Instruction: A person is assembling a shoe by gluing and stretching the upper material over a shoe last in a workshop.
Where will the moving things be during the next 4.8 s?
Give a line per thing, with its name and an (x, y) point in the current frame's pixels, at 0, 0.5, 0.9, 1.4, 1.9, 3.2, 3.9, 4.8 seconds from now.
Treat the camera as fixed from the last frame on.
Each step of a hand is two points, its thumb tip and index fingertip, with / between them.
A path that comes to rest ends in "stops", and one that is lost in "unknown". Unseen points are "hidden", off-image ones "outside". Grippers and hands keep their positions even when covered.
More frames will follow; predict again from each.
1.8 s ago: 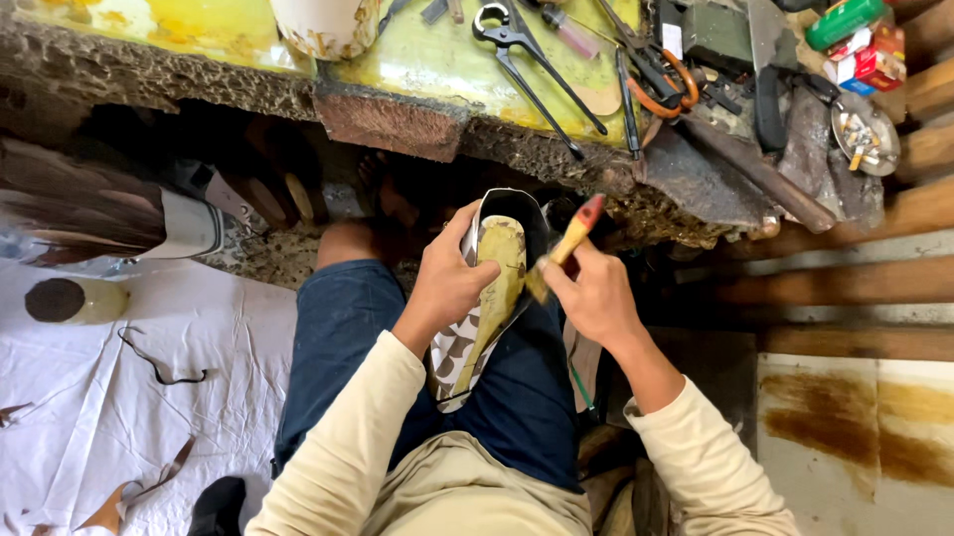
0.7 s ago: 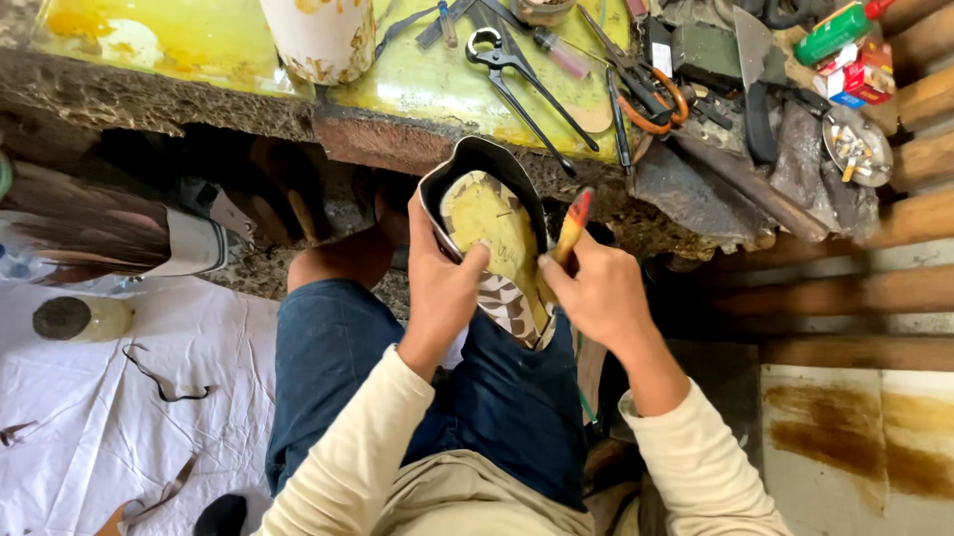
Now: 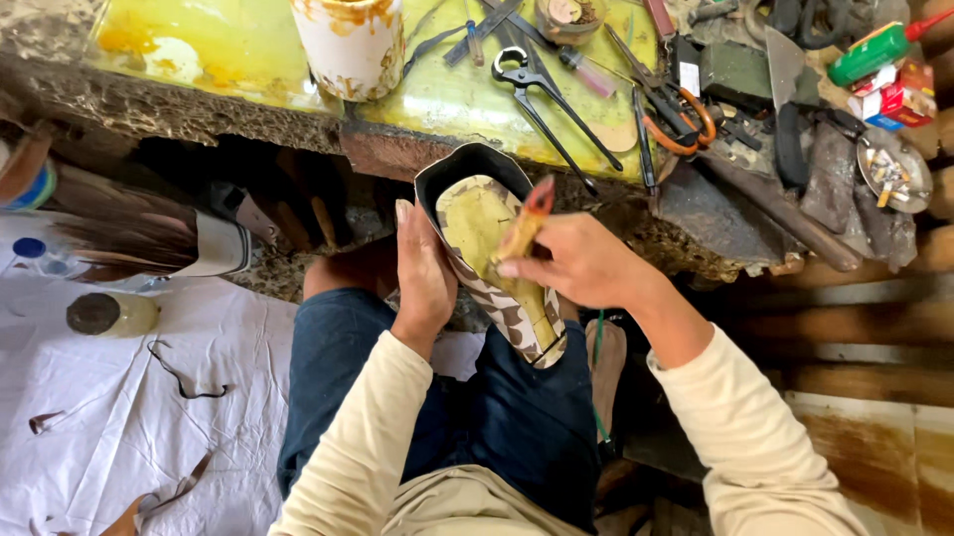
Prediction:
shoe last with brown-and-white patterned upper: (492, 256) (496, 263) (510, 268) (463, 311) (472, 313) (491, 328) (473, 324) (471, 338)
glue brush with red-tipped wooden handle: (522, 231) (681, 192) outside outside stops
black metal lasting pincers: (549, 107) (549, 107) (540, 99) (530, 89) (583, 227) (588, 314) (500, 286) (501, 310)
left hand: (411, 204)/(442, 160) (472, 244)/(455, 188) (494, 233)/(483, 179) (464, 277)/(473, 222) (473, 272)/(472, 238) (513, 295)/(525, 240) (482, 284)/(493, 235) (483, 305)/(489, 247)
right hand: (499, 261)/(501, 253) (627, 210)/(627, 191) outside (524, 112)/(551, 102) (559, 236)/(554, 286) (546, 291)/(553, 339) (490, 290)/(494, 310) (493, 317)/(503, 339)

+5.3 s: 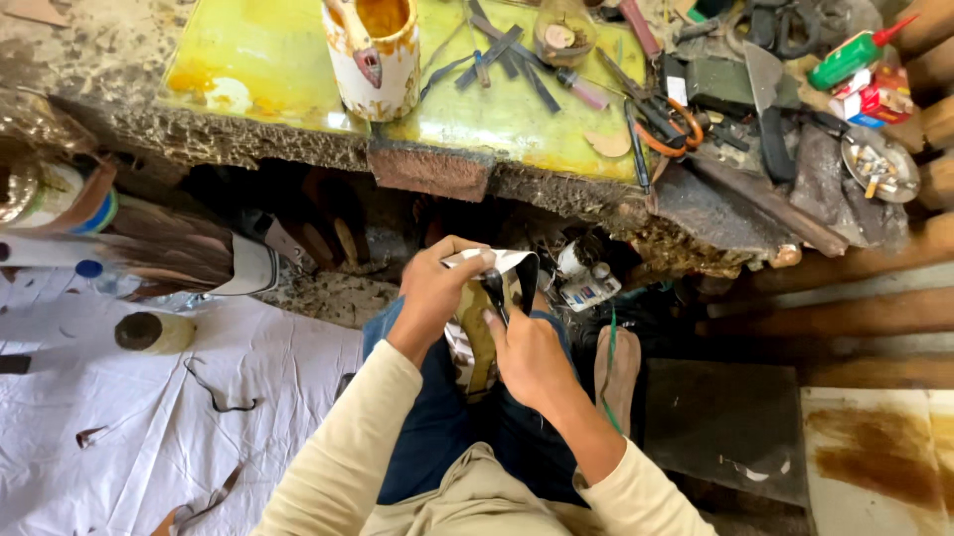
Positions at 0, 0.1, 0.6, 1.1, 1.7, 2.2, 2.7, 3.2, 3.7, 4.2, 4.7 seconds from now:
shoe last with brown-and-white patterned upper: (477, 320) (474, 316) (485, 314) (479, 302) (421, 327) (455, 309) (480, 305) (493, 352) (483, 336) (464, 325) (491, 313)
black metal lasting pincers: (496, 298) (497, 295) (604, 329) (500, 286) (501, 320) (534, 264) (600, 267) (570, 113) (577, 138) stops
left hand: (497, 254)/(489, 246) (497, 258)/(489, 244) (489, 266)/(486, 236) (485, 277)/(488, 226) (364, 318)/(358, 293) (427, 325)/(422, 269) (428, 337)/(453, 303) (445, 387)/(465, 378) (429, 350)/(404, 307) (401, 298)/(414, 304) (447, 262)/(452, 267)
right hand: (487, 311)/(500, 328) (485, 314)/(499, 334) (503, 308)/(508, 324) (495, 300)/(503, 303) (474, 353)/(506, 327) (511, 314)/(542, 293) (565, 286)/(574, 288) (563, 137)/(574, 120) (518, 301)/(516, 282) (504, 388)/(524, 370) (533, 260)/(522, 261)

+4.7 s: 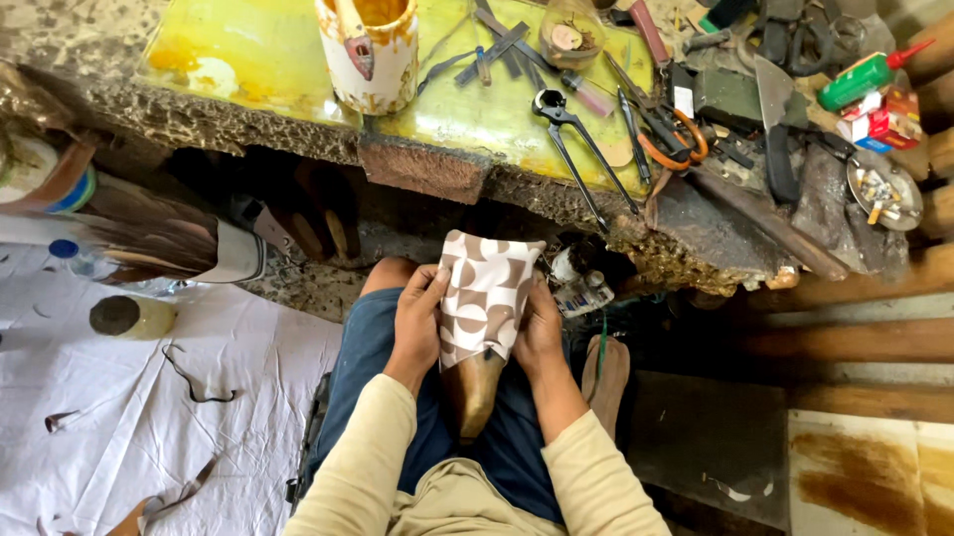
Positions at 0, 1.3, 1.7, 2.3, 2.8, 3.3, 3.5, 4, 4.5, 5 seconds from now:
shoe last with brown-and-white patterned upper: (481, 325) (478, 329) (477, 326) (478, 326) (501, 317) (464, 333) (454, 293) (447, 305) (455, 309) (452, 301)
left hand: (439, 269)/(443, 275) (445, 267)/(451, 281) (433, 264)/(442, 278) (443, 262)/(449, 274) (467, 262)/(477, 266) (427, 295)/(431, 303) (404, 275)/(428, 264) (392, 317)/(399, 288) (406, 314)/(410, 288) (405, 310)/(400, 297)
right hand: (526, 273)/(515, 273) (508, 267)/(497, 260) (521, 284)/(513, 285) (520, 273)/(518, 279) (546, 286)/(555, 283) (509, 348)/(521, 341) (472, 328)/(484, 328) (402, 350)/(415, 351) (444, 349)/(436, 325) outside

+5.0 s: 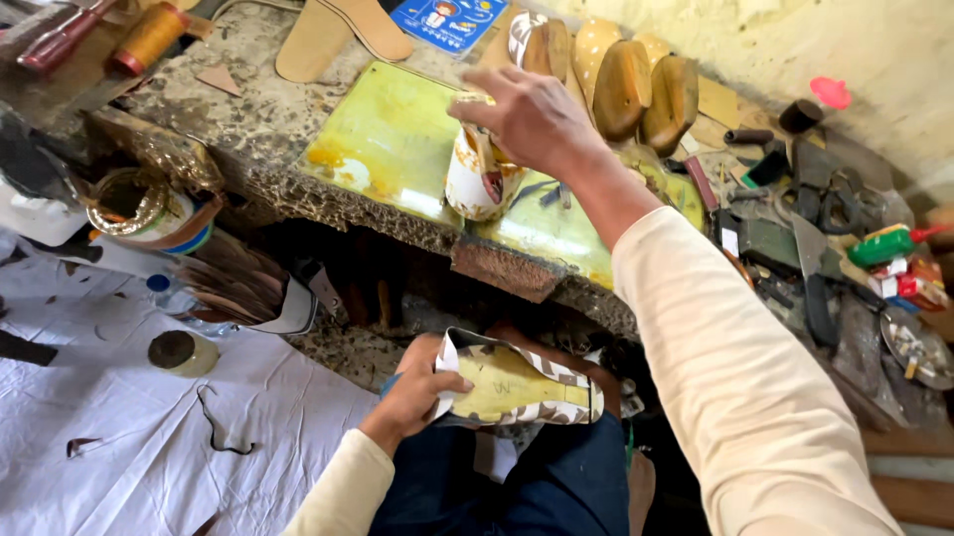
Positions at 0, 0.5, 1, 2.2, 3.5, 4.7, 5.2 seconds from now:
glue brush with red-tipped wooden handle: (483, 149) (565, 87) (545, 71) (522, 338) (567, 358) (485, 154) (485, 154)
left hand: (474, 385)/(470, 372) (475, 377)/(465, 360) (475, 370)/(465, 360) (498, 370)/(492, 356) (489, 390)/(490, 363) (478, 383)/(470, 350) (476, 385)/(473, 354)
right hand: (498, 111)/(458, 107) (536, 84)/(537, 75) (514, 117)/(517, 108) (522, 346)/(533, 341) (551, 385)/(552, 370) (524, 418)/(537, 418) (640, 293)/(653, 281)

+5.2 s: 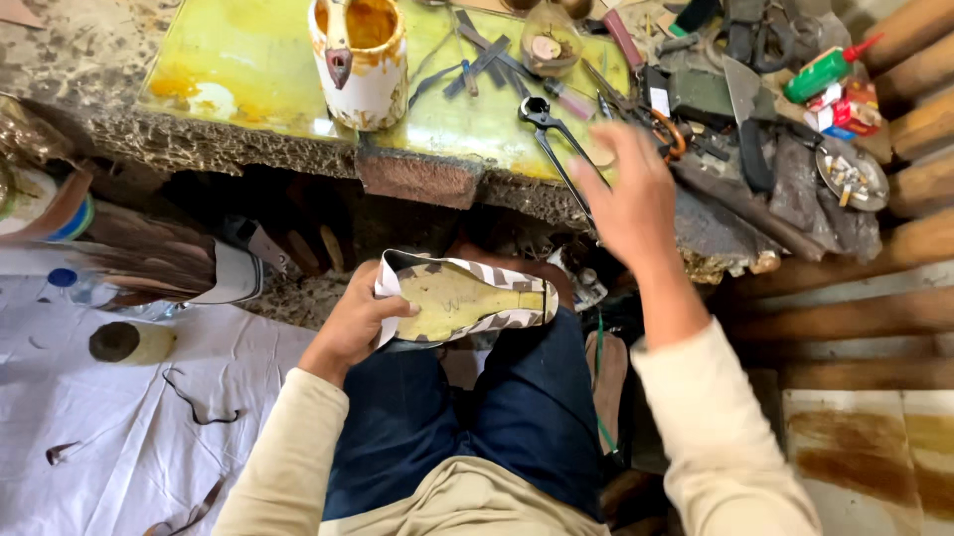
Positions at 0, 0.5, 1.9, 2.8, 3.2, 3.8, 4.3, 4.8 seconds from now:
shoe last with brown-and-white patterned upper: (465, 299) (446, 316) (438, 314) (449, 315) (446, 315) (449, 316) (444, 313) (432, 310)
black metal lasting pincers: (558, 149) (579, 198) (449, 314) (447, 316) (444, 321) (447, 320) (531, 316) (496, 287)
left hand: (414, 310)/(407, 280) (403, 331)/(406, 278) (388, 319)/(392, 281) (398, 310)/(389, 287) (416, 302)/(389, 291) (420, 301)/(391, 299) (415, 298)/(391, 301) (414, 284)/(390, 279)
right hand: (561, 177)/(573, 161) (540, 218)/(553, 250) (447, 326)/(463, 341) (457, 320)/(478, 348) (461, 341)/(472, 348) (477, 343)/(483, 345) (478, 330)/(474, 360) (469, 299)/(478, 304)

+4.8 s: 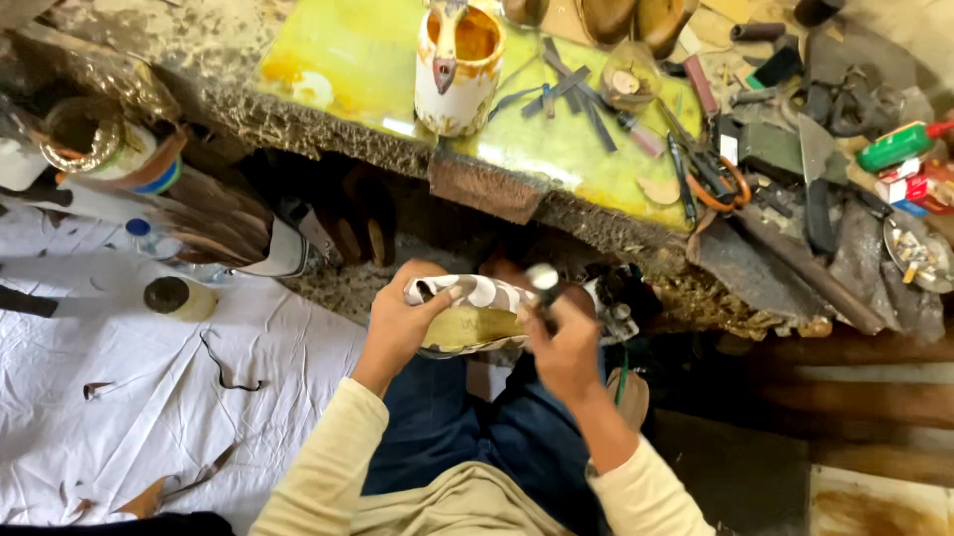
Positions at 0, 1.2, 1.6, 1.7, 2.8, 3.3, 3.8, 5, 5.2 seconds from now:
shoe last with brown-and-white patterned upper: (477, 313) (519, 321) (522, 329) (520, 327) (523, 332) (533, 326) (529, 338) (519, 301) (523, 298)
black metal lasting pincers: (544, 301) (619, 356) (604, 331) (593, 328) (572, 334) (577, 329) (588, 346) (615, 282) (578, 330)
left hand: (465, 284)/(442, 276) (577, 340)/(573, 299) (582, 337)/(574, 291) (578, 335)/(573, 288) (553, 323)/(552, 281) (570, 337)/(561, 286) (572, 311)/(568, 302) (495, 329)/(505, 271) (493, 313)/(507, 269)
right hand: (516, 308)/(523, 314) (617, 360)/(626, 374) (596, 346)/(616, 364) (591, 348)/(612, 373) (567, 338)/(576, 342) (580, 347)/(592, 364) (589, 366)/(602, 383) (582, 295)/(606, 294) (565, 338)/(583, 343)

